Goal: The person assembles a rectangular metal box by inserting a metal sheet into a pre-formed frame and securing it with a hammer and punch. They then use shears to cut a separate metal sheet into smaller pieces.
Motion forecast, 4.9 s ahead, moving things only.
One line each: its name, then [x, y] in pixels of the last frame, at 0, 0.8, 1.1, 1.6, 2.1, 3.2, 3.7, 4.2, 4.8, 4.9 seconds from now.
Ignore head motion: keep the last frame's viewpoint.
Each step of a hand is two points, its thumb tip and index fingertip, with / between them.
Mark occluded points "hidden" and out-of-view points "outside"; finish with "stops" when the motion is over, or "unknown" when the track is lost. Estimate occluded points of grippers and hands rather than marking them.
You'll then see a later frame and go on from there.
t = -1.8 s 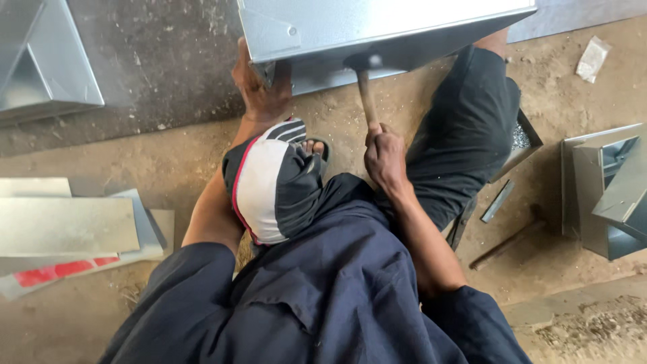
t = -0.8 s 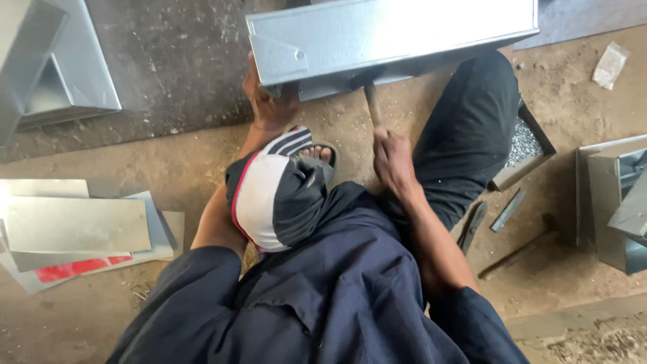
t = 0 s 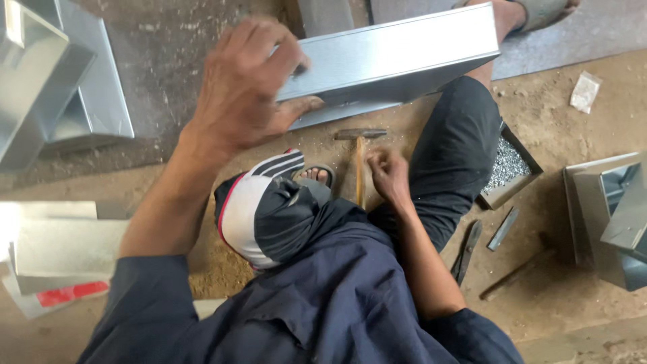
rectangular metal box: [384, 63] [352, 48] [349, 64] [369, 82] [377, 80] [376, 84] hidden hidden [370, 79] [374, 80]
wooden-handled hammer: [360, 162] [360, 162] [360, 162] [360, 162] [360, 162] [360, 162] [360, 162] [357, 159] [375, 143] [375, 137]
left hand: [320, 110]/[305, 57] [295, 87]/[283, 61] [287, 123]/[276, 98] [296, 81]/[271, 55] [297, 101]/[283, 89] [291, 102]/[289, 95] unknown
right hand: [368, 154]/[370, 161] [366, 140]/[364, 110] [366, 134]/[367, 119] [409, 93]/[411, 77] [491, 139]/[499, 138] [376, 139]/[376, 132] [347, 110]/[348, 105] [345, 162]/[362, 165] [382, 161]/[376, 180] [379, 156]/[376, 174]

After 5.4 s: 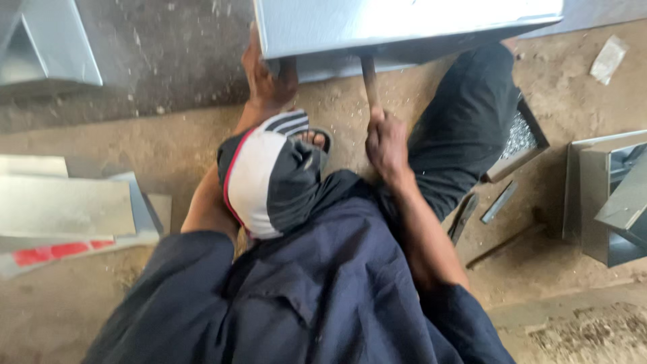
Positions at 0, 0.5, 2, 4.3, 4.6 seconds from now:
rectangular metal box: [399, 28] [391, 30] [398, 19] outside outside
wooden-handled hammer: [371, 91] [367, 92] [379, 99] [348, 123] [348, 123]
left hand: [294, 49]/[275, 22] [290, 47]/[283, 34] [292, 40]/[284, 23] [324, 113]/[337, 104] [318, 99]/[330, 87]

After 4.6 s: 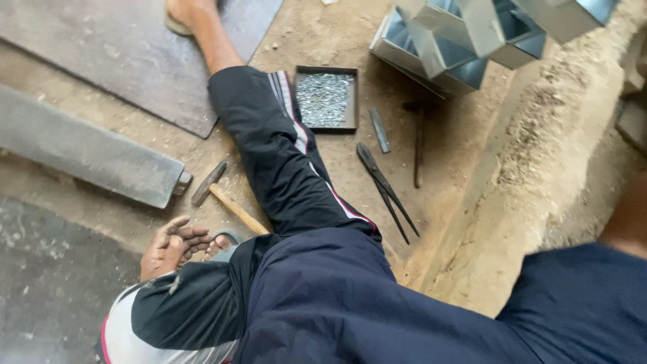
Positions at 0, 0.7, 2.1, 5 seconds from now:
left hand: [165, 238]/[171, 216] [188, 304]/[175, 284] outside unknown
right hand: [369, 35]/[375, 33] [171, 221]/[185, 224] [192, 119]/[198, 119] [357, 139]/[367, 141]

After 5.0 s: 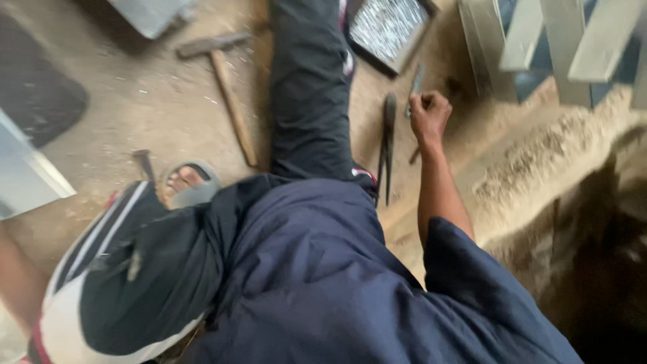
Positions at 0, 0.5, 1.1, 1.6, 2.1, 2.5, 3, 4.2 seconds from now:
long dark metal shears: [387, 142] hidden hidden hidden [70, 78] [90, 129] [76, 92] [70, 81]
right hand: [409, 89]/[415, 97] [339, 135]/[352, 132] unknown

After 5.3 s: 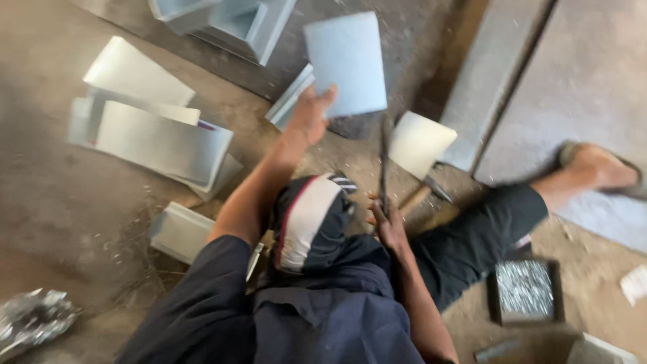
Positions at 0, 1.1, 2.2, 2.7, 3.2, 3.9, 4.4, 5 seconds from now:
long dark metal shears: [384, 172] [382, 161] [381, 162] [363, 199] [353, 217] [357, 224] [372, 232] [363, 226]
flat rectangular metal sheet: [346, 65] [388, 105] [365, 145] [334, 90] [330, 95] [330, 95] [330, 95] hidden
narrow metal strip: hidden hidden [397, 146] [369, 149] [372, 152] [364, 154] [369, 163] [312, 109]
metal panel with folded edges: [293, 98] [293, 98] [293, 98] [293, 98] [293, 98] [293, 98] [293, 98] [327, 99]
left hand: [335, 84]/[337, 72] [376, 132]/[380, 120] [367, 146]/[371, 133] [337, 86]/[333, 64] [362, 156]/[377, 146] [363, 138]/[372, 137] [382, 182]/[387, 178] [314, 78]/[311, 78]
right hand: [375, 200]/[373, 194] [373, 196]/[372, 209] [371, 192]/[374, 207] [370, 232]/[377, 240] [365, 247]/[378, 252] [382, 259]/[385, 260] [383, 267]/[395, 276] [384, 271]/[393, 269]

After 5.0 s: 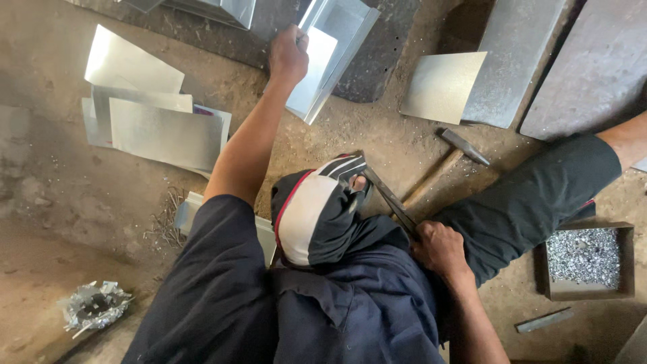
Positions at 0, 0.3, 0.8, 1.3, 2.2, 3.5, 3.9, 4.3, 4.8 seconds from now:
long dark metal shears: [386, 194] [388, 198] [416, 196] [464, 151] [411, 124] [418, 123] [417, 125] [420, 142] [383, 155]
squarish metal sheet piece: [443, 87] [443, 87] [448, 85] [405, 19] [403, 32] [416, 93] [398, 114] [338, 56] [344, 42]
narrow metal strip: [312, 69] [319, 72] [325, 58] hidden hidden hidden hidden hidden hidden
left hand: [308, 30]/[305, 30] [317, 30]/[313, 28] [430, 88]/[456, 31] [387, 28]/outside [386, 50]/[383, 11] [397, 108]/[402, 74] [394, 128]/[398, 100] [337, 52]/[330, 27] [350, 45]/[348, 21]
right hand: [412, 242]/[422, 239] [413, 244]/[424, 240] [423, 248]/[445, 258] [437, 203]/[434, 193] [404, 184]/[401, 174] [406, 175]/[407, 191] [404, 168]/[406, 186] [410, 180]/[414, 203] [389, 194]/[398, 207]

